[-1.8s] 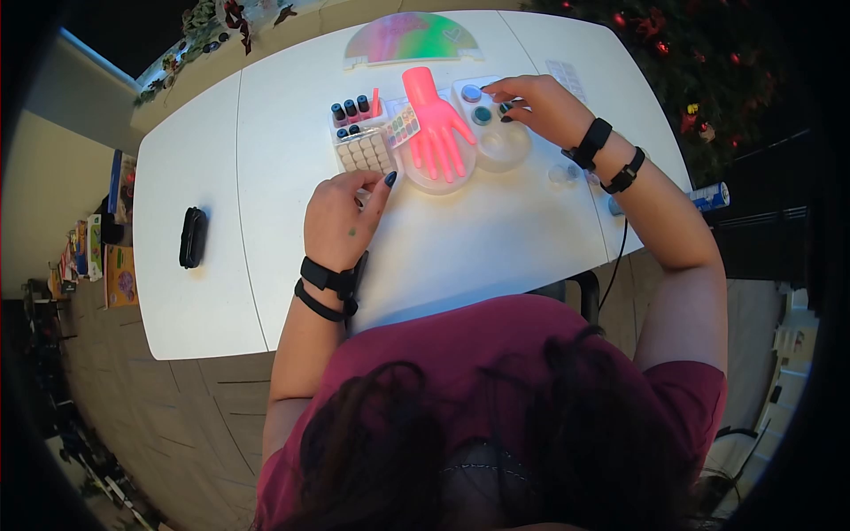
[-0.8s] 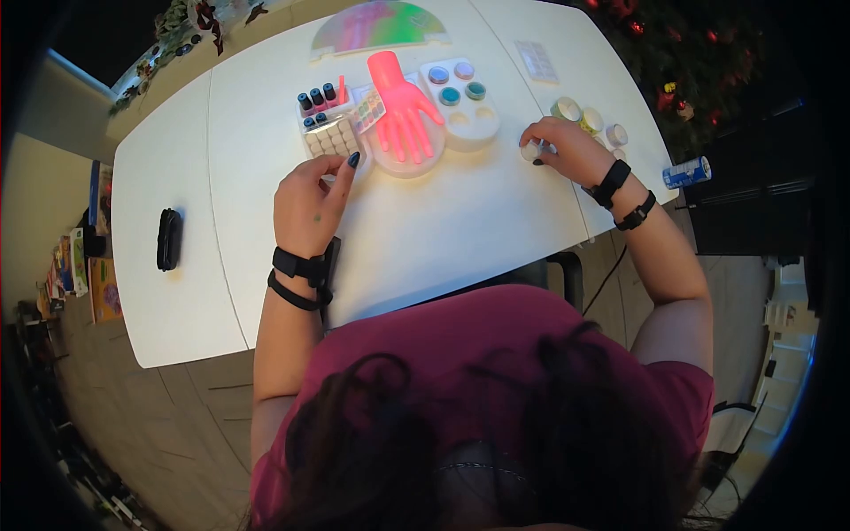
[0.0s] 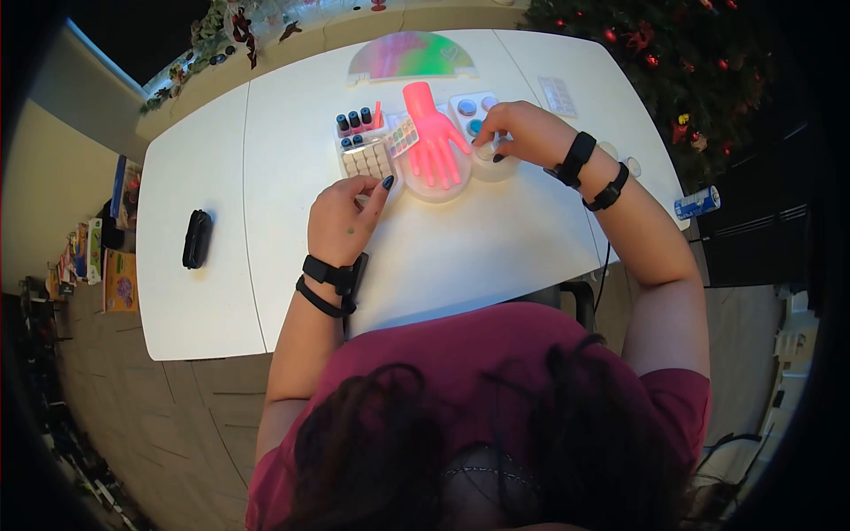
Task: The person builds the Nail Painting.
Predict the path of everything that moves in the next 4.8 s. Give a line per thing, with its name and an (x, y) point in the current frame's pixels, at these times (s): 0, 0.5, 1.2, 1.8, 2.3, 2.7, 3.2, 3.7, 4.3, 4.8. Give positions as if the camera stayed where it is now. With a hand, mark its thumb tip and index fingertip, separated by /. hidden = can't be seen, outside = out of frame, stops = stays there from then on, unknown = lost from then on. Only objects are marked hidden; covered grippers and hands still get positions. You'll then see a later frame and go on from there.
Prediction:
nail studio tray with pink practice hand: (432, 143) (432, 143) (432, 143) (432, 145) (444, 121) stops
white glitter pot: (485, 150) (499, 132) stops
silver-blue glitter pot: hidden hidden (512, 143) (515, 133) (517, 125) stops
pale nail sticker sheet: (558, 97) (558, 97) (558, 97) (558, 97) (558, 97) (558, 97) (549, 95) (535, 116) stops
green patterned nail foil roll: (586, 144) (586, 144) (586, 144) (586, 144) (586, 144) (586, 144) (586, 144) (586, 144) (572, 146) (528, 172)
left hand: (385, 185)/(375, 184) (384, 184)/(377, 187) (384, 184)/(378, 186) (382, 189)/(377, 200) (385, 186)/(382, 179) (397, 196)/(393, 171) (394, 200)/(388, 175) (396, 198)/(390, 175) (418, 185)/(419, 171) (525, 165)/(535, 158)
right hand: (500, 147)/(485, 138) (502, 150)/(493, 133) (515, 148)/(508, 132) (491, 150)/(491, 144) (502, 129)/(505, 120) (510, 149)/(509, 115) (520, 105)/(550, 104) (550, 129)/(555, 122) (579, 154)/(578, 152) (585, 160)/(583, 142)

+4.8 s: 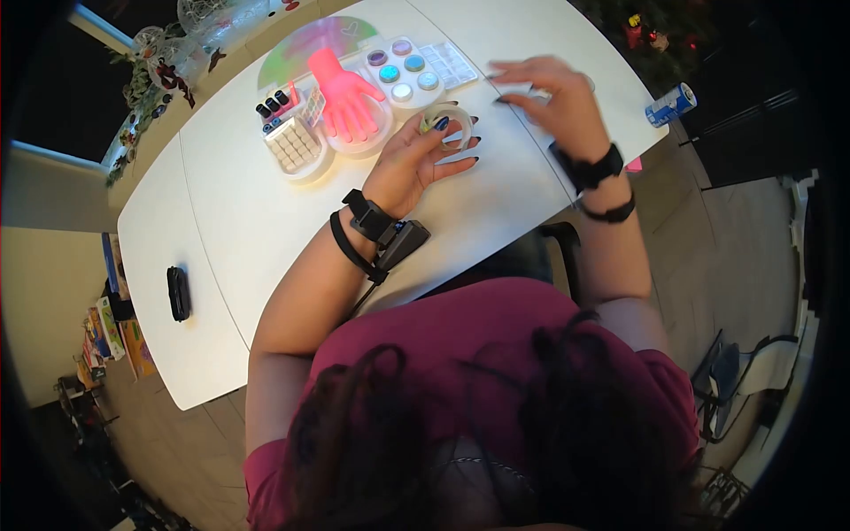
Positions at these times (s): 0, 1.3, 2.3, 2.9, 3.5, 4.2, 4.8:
green patterned nail foil roll: (446, 127) (451, 151) (448, 148) (455, 146) stops
yellow patterned nail foil roll: hidden (527, 100) (444, 146) (453, 146) hidden hidden (454, 148)
pale pink nail foil roll: (578, 85) (578, 85) (578, 85) (578, 85) (469, 135) (459, 146) (457, 150)
left hand: (438, 122)/(453, 109) (442, 137)/(463, 127) (435, 134)/(458, 128) (445, 138)/(462, 129) (439, 138)/(458, 129) (436, 135)/(461, 128) (445, 142)/(461, 130)
right hand: (507, 93)/(496, 75) (529, 111)/(525, 87) (456, 162)/(450, 139) (545, 92)/(546, 63) (485, 140)/(463, 119) (454, 156)/(451, 126) (596, 103)/(595, 84)

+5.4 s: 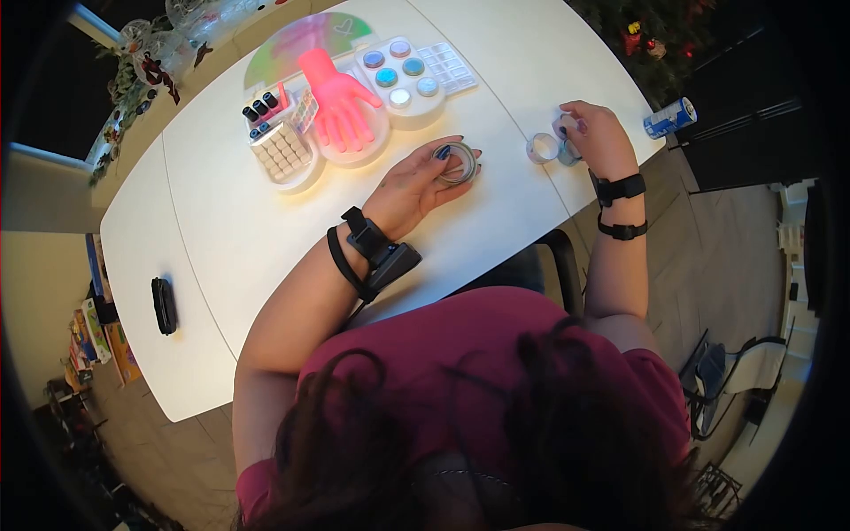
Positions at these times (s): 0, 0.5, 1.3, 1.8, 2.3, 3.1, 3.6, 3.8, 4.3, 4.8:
green patterned nail foil roll: (456, 163) (452, 162) (459, 167) (453, 175) (448, 176) (434, 169) (430, 178) (435, 186) (431, 176) (428, 185)
white patterned nail foil roll: (542, 147) (542, 147) (536, 146) (463, 160) (463, 163) (451, 175) (446, 188) (437, 185) (431, 175) hidden
purple nail foil roll: (564, 126) (588, 101) (569, 118) (558, 129) (558, 129) (558, 129) (558, 129) (558, 129) (561, 129) (439, 168)
left hand: (444, 153)/(462, 139) (450, 151)/(466, 140) (440, 152)/(464, 146) (440, 151)/(464, 142) (443, 150)/(467, 143) (425, 158)/(439, 148) (424, 166)/(438, 150) (415, 166)/(440, 149) (422, 170)/(437, 158) (414, 168)/(431, 157)
right hand: (571, 125)/(565, 105) (595, 105)/(597, 81) (547, 153)/(535, 131) (478, 177)/(466, 156) (471, 170)/(465, 154) (461, 186)/(454, 170) (454, 197)/(441, 175) (446, 198)/(432, 171) (558, 126)/(556, 103) (444, 182)/(432, 151)

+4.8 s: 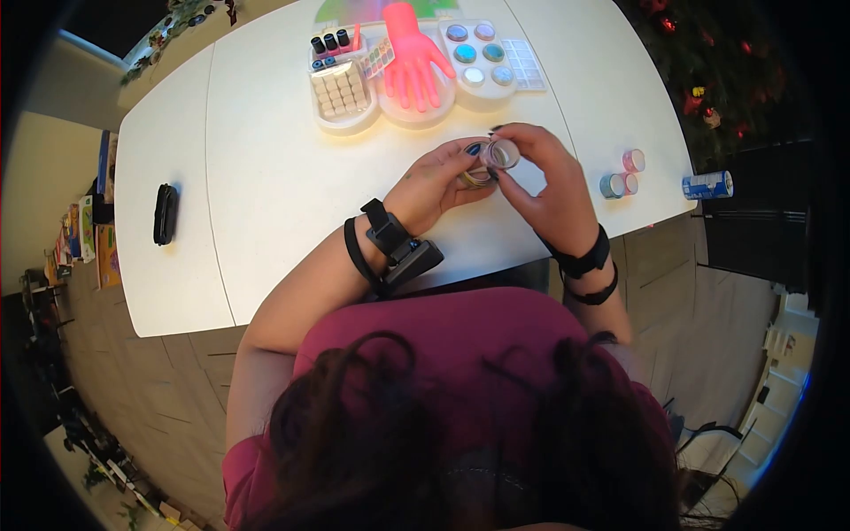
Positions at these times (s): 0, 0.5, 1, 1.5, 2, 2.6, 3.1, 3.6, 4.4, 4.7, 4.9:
green patterned nail foil roll: (479, 169) (480, 167) (478, 162) (474, 161) (475, 165) (471, 159) (479, 159) (492, 149) stops
purple nail foil roll: (501, 154) (481, 166) (479, 161) (474, 155) (477, 159) (476, 157) hidden hidden hidden hidden hidden
bright pink nail foil roll: (634, 161) (634, 161) (635, 156) (495, 161) (501, 156) (517, 156) (489, 164) (481, 144) (461, 142) (469, 145) (475, 124)
left hand: (471, 148)/(488, 143) (460, 142)/(484, 146) (470, 150)/(488, 143) (475, 152)/(491, 143) (476, 157)/(488, 140) (473, 155)/(480, 127) (468, 141)/(477, 128) (477, 148)/(494, 134) (443, 124)/(479, 139) (471, 140)/(491, 113) (465, 158)/(505, 138)
right hand: (501, 169)/(500, 135) (490, 179)/(496, 139) (634, 158)/(634, 143) (502, 177)/(496, 155) (501, 164)/(500, 141) (515, 170)/(525, 123) (487, 173)/(496, 122) (487, 160)/(501, 126) (480, 182)/(477, 162) (482, 194)/(473, 172) (509, 192)/(479, 148)

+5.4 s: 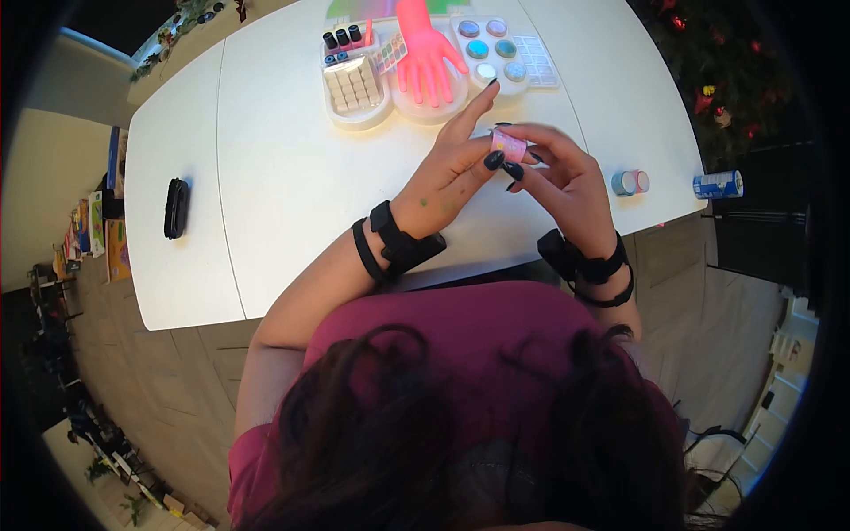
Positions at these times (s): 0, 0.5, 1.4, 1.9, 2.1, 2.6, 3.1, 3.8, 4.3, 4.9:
left hand: (498, 159)/(522, 146) (479, 144)/(489, 113) (485, 152)/(487, 115) (483, 144)/(481, 113) (485, 144)/(482, 114) (485, 151)/(482, 118) (487, 155)/(483, 117) (487, 157)/(484, 116) (487, 160)/(484, 116) (487, 165)/(488, 113)
right hand: (513, 163)/(506, 120) (522, 147)/(522, 128) (507, 135)/(513, 118) (513, 131)/(527, 123) (508, 132)/(518, 120) (506, 143)/(511, 129) (506, 146)/(513, 136) (515, 145)/(519, 134) (509, 147)/(516, 131) (508, 153)/(514, 132)

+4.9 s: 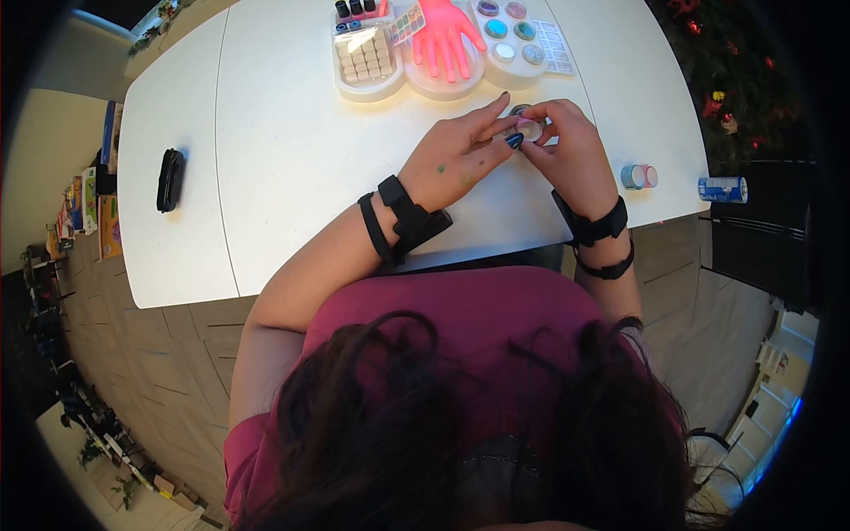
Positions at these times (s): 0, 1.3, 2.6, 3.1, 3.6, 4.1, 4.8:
teal patterned nail foil roll: (632, 177) (632, 177) (628, 166) (547, 130) (529, 131) (538, 150) (534, 140)
left hand: (503, 145)/(506, 93) (500, 137)/(505, 97) (501, 134)/(526, 110) (512, 137)/(531, 120) (522, 149)/(533, 126) (532, 161)/(534, 175) (534, 163)/(530, 167)
right hand: (523, 135)/(530, 114) (526, 129)/(535, 101) (635, 176)/(633, 155) (529, 139)/(549, 98) (529, 139)/(526, 121) (543, 128)/(547, 118) (540, 132)/(538, 124)

